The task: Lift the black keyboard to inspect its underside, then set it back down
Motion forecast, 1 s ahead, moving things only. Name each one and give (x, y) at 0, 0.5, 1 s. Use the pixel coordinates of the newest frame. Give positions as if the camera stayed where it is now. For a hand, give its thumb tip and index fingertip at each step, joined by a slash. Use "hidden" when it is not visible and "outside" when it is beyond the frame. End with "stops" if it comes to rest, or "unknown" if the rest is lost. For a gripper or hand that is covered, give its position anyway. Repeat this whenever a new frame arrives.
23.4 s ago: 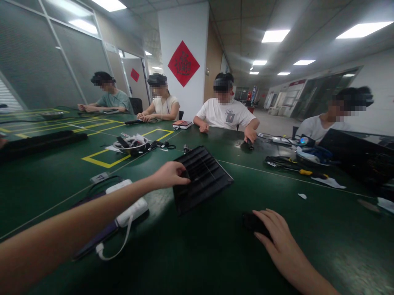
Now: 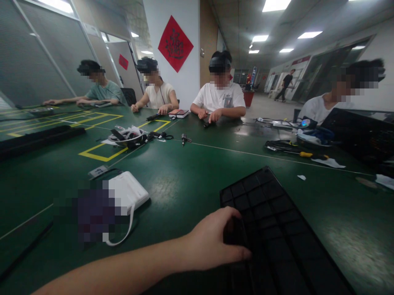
black keyboard: (278, 238) (256, 219) (161, 156)
left hand: (248, 255)/(242, 223) (230, 230)/(226, 207) (156, 157)/(151, 154)

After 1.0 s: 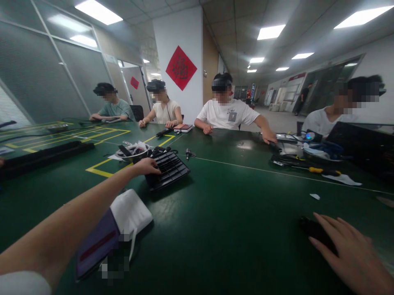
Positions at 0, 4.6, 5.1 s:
black keyboard: (167, 171) (305, 277) (305, 276)
left hand: (162, 173)/(157, 170) (256, 272)/(266, 268) (271, 291)/(259, 250)

